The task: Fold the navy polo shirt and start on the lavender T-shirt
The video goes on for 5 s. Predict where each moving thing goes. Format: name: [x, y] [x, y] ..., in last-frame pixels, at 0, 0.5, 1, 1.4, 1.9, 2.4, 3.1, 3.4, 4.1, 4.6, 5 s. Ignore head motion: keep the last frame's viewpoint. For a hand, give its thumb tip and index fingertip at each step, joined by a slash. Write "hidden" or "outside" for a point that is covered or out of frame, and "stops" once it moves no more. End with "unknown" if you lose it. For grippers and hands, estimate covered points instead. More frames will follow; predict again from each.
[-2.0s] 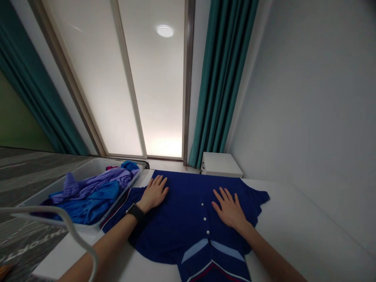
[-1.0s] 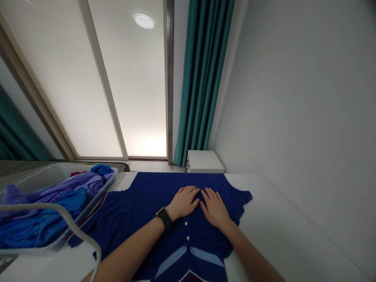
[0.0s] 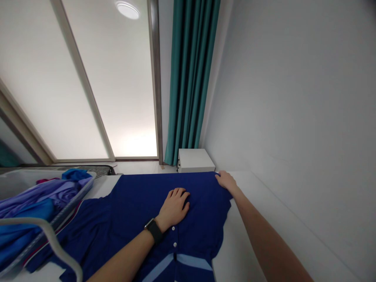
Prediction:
left hand: [188, 202]/[190, 195] [188, 202]/[190, 193] [171, 187]/[172, 179] [158, 189]/[156, 179] [162, 191]/[160, 182] [143, 198]/[145, 186] [163, 253]/[173, 225] outside/[172, 243] outside/[174, 280] outside outside
right hand: [215, 175]/[217, 176] [229, 182]/[226, 180] [204, 183]/[206, 176] [196, 185]/[198, 177] [202, 193]/[204, 182] unknown

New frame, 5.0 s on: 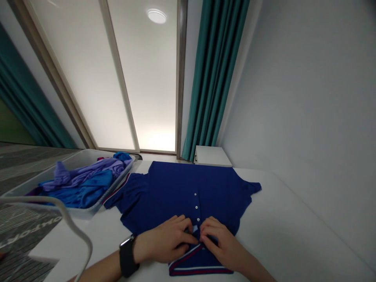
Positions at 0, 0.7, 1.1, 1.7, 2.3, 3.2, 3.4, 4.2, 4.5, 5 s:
left hand: [186, 249]/[199, 249] [163, 212]/[167, 216] [156, 203]/[159, 205] [136, 179]/[144, 173] [138, 175]/[144, 166] [145, 175]/[153, 172] [148, 175]/[157, 171] [150, 171]/[150, 174] [149, 173]/[150, 174] [145, 180]/[147, 178]
right hand: [201, 236]/[202, 245] [184, 214]/[175, 207] [163, 207]/[158, 201] [164, 208]/[156, 202] [164, 208]/[156, 202] [166, 201]/[157, 196] [160, 197]/[152, 196] [152, 197]/[151, 195] [162, 191]/[157, 196] [166, 191]/[163, 186]

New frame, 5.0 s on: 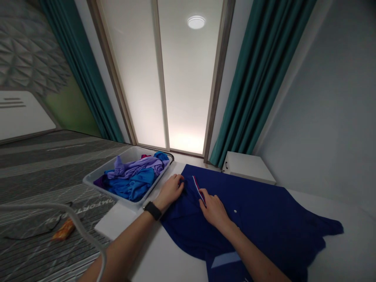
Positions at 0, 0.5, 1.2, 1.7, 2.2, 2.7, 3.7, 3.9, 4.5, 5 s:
left hand: [183, 183]/[184, 181] [169, 220]/[174, 213] [165, 224]/[167, 229] [170, 207]/[174, 207] [181, 178]/[184, 176] [181, 178]/[185, 176] [187, 203]/[188, 186] [184, 211]/[183, 194] [181, 177]/[185, 173] [180, 176]/[183, 175]
right hand: [203, 200]/[199, 193] [211, 199]/[205, 190] [183, 175]/[182, 176] [191, 173]/[188, 173] [197, 176]/[196, 177] [194, 177]/[193, 173] [189, 185]/[187, 176] [187, 188]/[188, 177] stops

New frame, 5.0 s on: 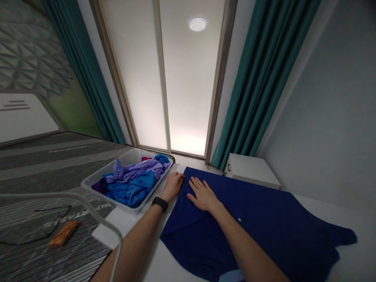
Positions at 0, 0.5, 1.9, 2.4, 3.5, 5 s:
navy polo shirt: [237, 226] [236, 227] [237, 229] [238, 232] [243, 236] [243, 236]
left hand: [181, 180]/[185, 178] [184, 198]/[188, 187] [165, 235]/[166, 235] [161, 244]/[164, 247] [184, 211]/[185, 196] [231, 220]/[229, 202]
right hand: [188, 194]/[189, 181] [192, 193]/[189, 182] [202, 201]/[201, 188] [201, 207]/[200, 192] [190, 205]/[190, 190] [242, 226]/[241, 208]

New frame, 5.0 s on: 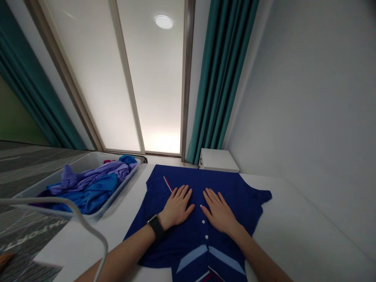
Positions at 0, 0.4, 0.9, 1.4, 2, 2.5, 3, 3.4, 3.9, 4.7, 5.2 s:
navy polo shirt: [201, 215] [201, 215] [201, 215] [201, 215] [201, 215] [197, 208] [203, 207] [201, 208] [203, 207] [206, 208] [199, 208]
left hand: [193, 205]/[193, 190] [194, 207]/[194, 192] [193, 210]/[193, 195] [195, 209]/[198, 195] [240, 202]/[241, 201] [239, 203]/[241, 202] [238, 202]/[241, 203] [238, 202]/[240, 203] [238, 202]/[240, 203] [252, 222]/[258, 214] [249, 212]/[248, 217]
right hand: [202, 207]/[203, 193] [202, 208]/[203, 194] [200, 221]/[197, 200] [222, 201]/[216, 194] [268, 202]/[257, 193] [260, 196]/[257, 188] [278, 189]/[271, 183] [273, 202]/[273, 209] [283, 199]/[281, 193] [277, 189]/[275, 184] [264, 214]/[269, 201]

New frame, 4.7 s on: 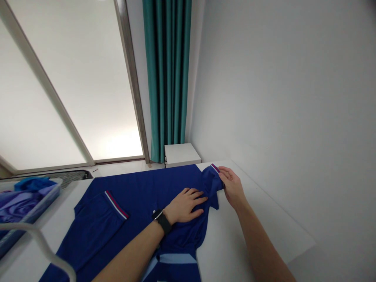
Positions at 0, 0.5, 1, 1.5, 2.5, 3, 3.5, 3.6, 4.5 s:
left hand: [203, 211]/[209, 200] [201, 202]/[201, 206] [203, 206]/[203, 206] [206, 251]/[202, 243] [195, 249]/[198, 256] [193, 258]/[190, 259] [195, 218]/[193, 224] [197, 202]/[195, 209] [194, 197]/[194, 201]
right hand: [219, 173]/[219, 168] [214, 198]/[218, 184] [227, 193]/[225, 182] [215, 204]/[206, 198] [207, 220]/[203, 202] [201, 245]/[194, 217] [206, 219]/[197, 210] [209, 211]/[199, 204] [227, 184]/[222, 179]

